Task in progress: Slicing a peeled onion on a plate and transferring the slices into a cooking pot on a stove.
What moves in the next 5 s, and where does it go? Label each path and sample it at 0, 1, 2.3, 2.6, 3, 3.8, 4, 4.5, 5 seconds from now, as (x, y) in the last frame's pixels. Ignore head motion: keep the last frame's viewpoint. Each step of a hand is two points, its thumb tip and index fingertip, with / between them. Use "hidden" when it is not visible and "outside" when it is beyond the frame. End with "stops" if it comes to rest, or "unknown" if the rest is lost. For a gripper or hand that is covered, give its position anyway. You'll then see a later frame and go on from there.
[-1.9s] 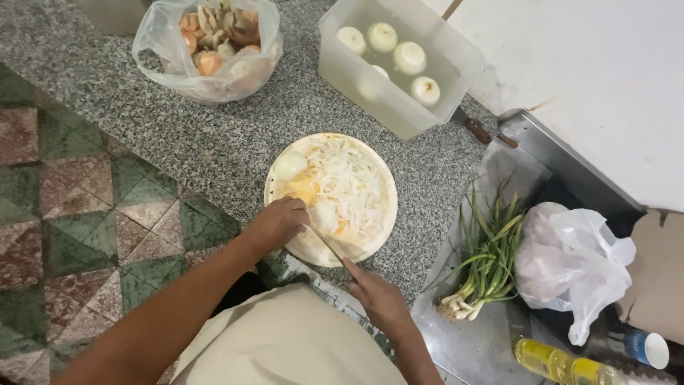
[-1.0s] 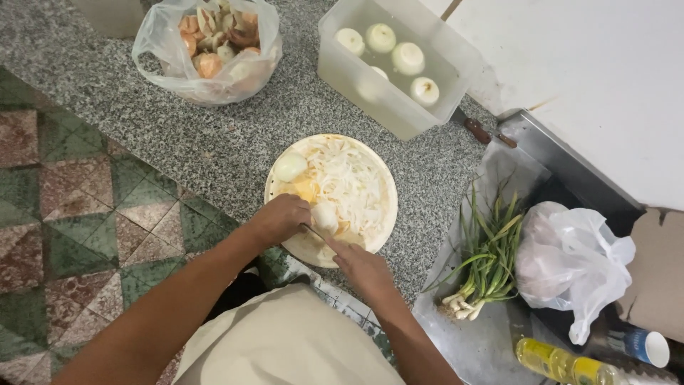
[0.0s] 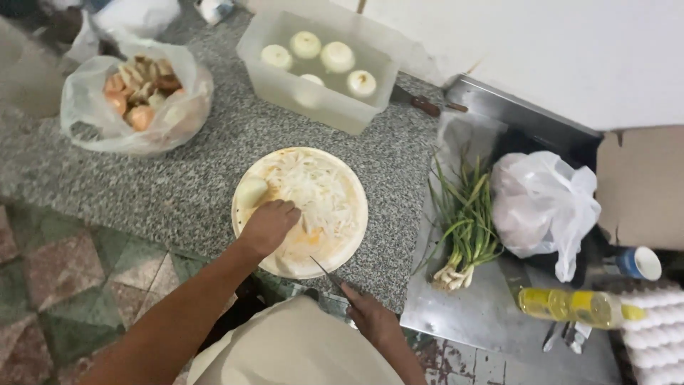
kitchen knife: (332, 278) (284, 261) (328, 250) (333, 233) (368, 231) (314, 257) (321, 242) (288, 228) (315, 234)
peeled onion half: (251, 191) (251, 191) (251, 191) (251, 191) (251, 191) (251, 191) (249, 193) (252, 181) (229, 211)
left hand: (286, 222)/(296, 214) (266, 230)/(280, 219) (288, 207)/(302, 196) (301, 196)/(315, 189) (294, 202)/(299, 191) (277, 205)/(273, 200) (236, 205)/(243, 190) (246, 190)/(244, 165) (213, 222)/(227, 206)
right hand: (352, 312)/(343, 284) (293, 292)/(292, 266) (321, 278)/(333, 261) (328, 261)/(335, 240) (366, 246)/(370, 228) (327, 273)/(335, 275) (334, 262)/(332, 253) (295, 249)/(298, 241) (325, 250)/(325, 247)

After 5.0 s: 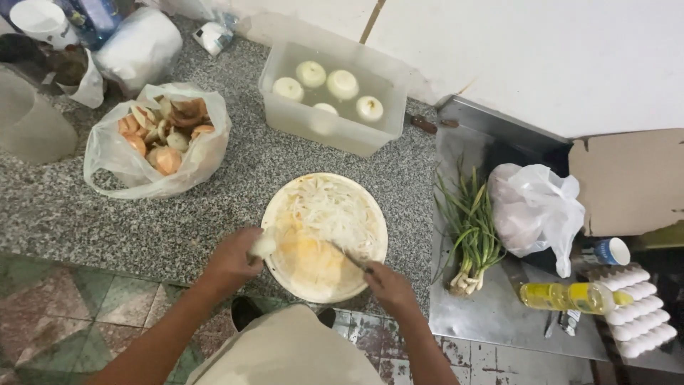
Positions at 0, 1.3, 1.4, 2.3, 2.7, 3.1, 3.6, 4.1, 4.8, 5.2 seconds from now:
kitchen knife: (353, 259) (364, 260) (365, 263) (349, 272) (349, 272) (341, 267) (340, 270) (338, 268) stops
peeled onion half: (263, 245) (295, 252) (301, 250) (309, 254) stops
left hand: (261, 260)/(269, 242) (300, 268)/(301, 244) (303, 265)/(306, 239) (310, 270)/(309, 259) (309, 270)/(310, 258) (308, 270)/(311, 260) (310, 272)/(310, 261) (311, 275)/(312, 263) (304, 273)/(311, 259) (307, 272)/(310, 267)
right hand: (366, 274)/(362, 270) (381, 275)/(376, 266) (384, 281)/(381, 272) (364, 291)/(348, 266) (361, 290)/(346, 266) (359, 288)/(344, 267) (357, 291)/(342, 272) (350, 288)/(340, 269) (348, 289)/(334, 266) (346, 291)/(333, 269)

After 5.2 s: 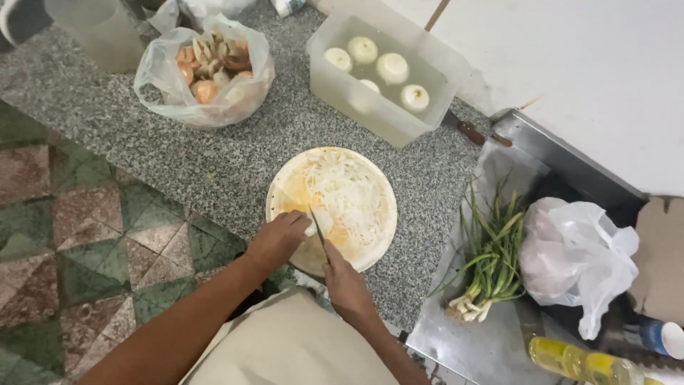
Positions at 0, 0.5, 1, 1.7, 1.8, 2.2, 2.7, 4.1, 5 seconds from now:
kitchen knife: (322, 237) (319, 244) (318, 247) (318, 240) (316, 239) (317, 242) (314, 244) (312, 241) (336, 274)
peeled onion half: (312, 224) (312, 223) (312, 223) (311, 224) (313, 224) (313, 227) (313, 224) (311, 225) (284, 205)
left hand: (299, 238)/(303, 234) (300, 236)/(305, 229) (303, 239)/(307, 226) (303, 237)/(307, 231) (305, 237)/(305, 233) (306, 240)/(305, 234) (304, 237)/(305, 233) (303, 236)/(298, 237) (308, 227)/(336, 217)
right hand: (326, 264)/(322, 240) (323, 268)/(322, 243) (321, 266)/(320, 242) (324, 267)/(324, 243) (320, 269)/(322, 241) (323, 271)/(324, 246) (319, 269)/(320, 244) (313, 272)/(319, 245) (350, 312)/(345, 280)

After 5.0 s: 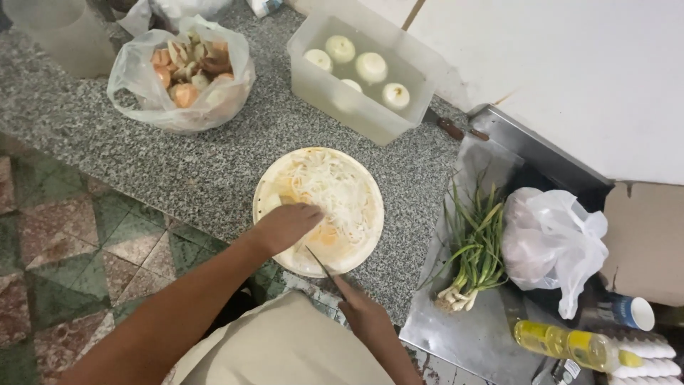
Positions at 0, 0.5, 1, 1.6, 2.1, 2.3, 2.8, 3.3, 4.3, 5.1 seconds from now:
kitchen knife: (326, 271) (325, 273) (323, 272) (326, 275) (343, 238) (359, 223) (317, 266) (346, 246) (321, 255) (327, 254)
peeled onion half: (270, 204) (270, 204) (270, 204) (270, 204) hidden hidden hidden hidden (272, 207) (290, 230)
left hand: (296, 226)/(324, 214) (296, 227)/(305, 220) (289, 222)/(310, 210) (293, 249)/(307, 226) (310, 196)/(315, 187) (314, 189)/(317, 178) (315, 185)/(315, 179) (301, 214)/(303, 203) (274, 215)/(275, 200) (288, 239)/(286, 228)
right hand: (342, 307)/(336, 276) (339, 308)/(332, 276) (337, 307)/(332, 278) (343, 312)/(339, 283) (347, 260)/(342, 237) (369, 249)/(365, 225) (322, 287)/(315, 269) (354, 274)/(352, 251) (326, 277)/(320, 250) (336, 288)/(336, 259)

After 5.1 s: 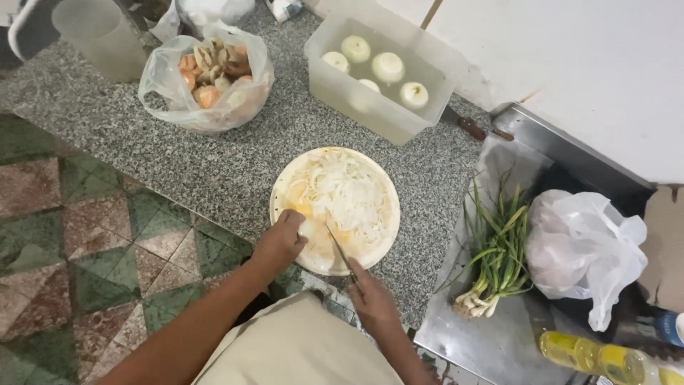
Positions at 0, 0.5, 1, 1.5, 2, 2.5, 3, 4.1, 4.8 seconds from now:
kitchen knife: (342, 252) (322, 238) (321, 239) (321, 241) (318, 242) stops
right hand: (350, 287)/(351, 258) (330, 266)/(326, 238) (326, 265)/(326, 240) (326, 265)/(325, 239) (326, 269)/(319, 245) stops

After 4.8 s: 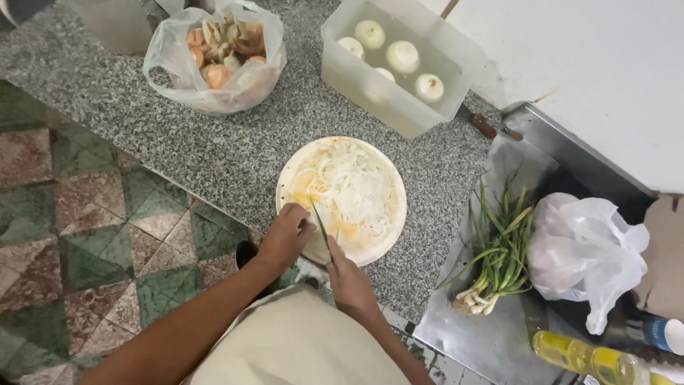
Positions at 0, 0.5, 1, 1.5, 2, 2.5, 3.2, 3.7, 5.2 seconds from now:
kitchen knife: (324, 230) (321, 229) (320, 230) (320, 233) (317, 236) (316, 234) (320, 243) (330, 249) (322, 237)
right hand: (329, 264)/(331, 236) (329, 264)/(330, 234) (326, 265)/(328, 236) (324, 266)/(327, 239) (323, 265)/(322, 237) (326, 271)/(326, 241) (331, 275)/(322, 241) (352, 283)/(345, 258) (329, 250)/(321, 231)

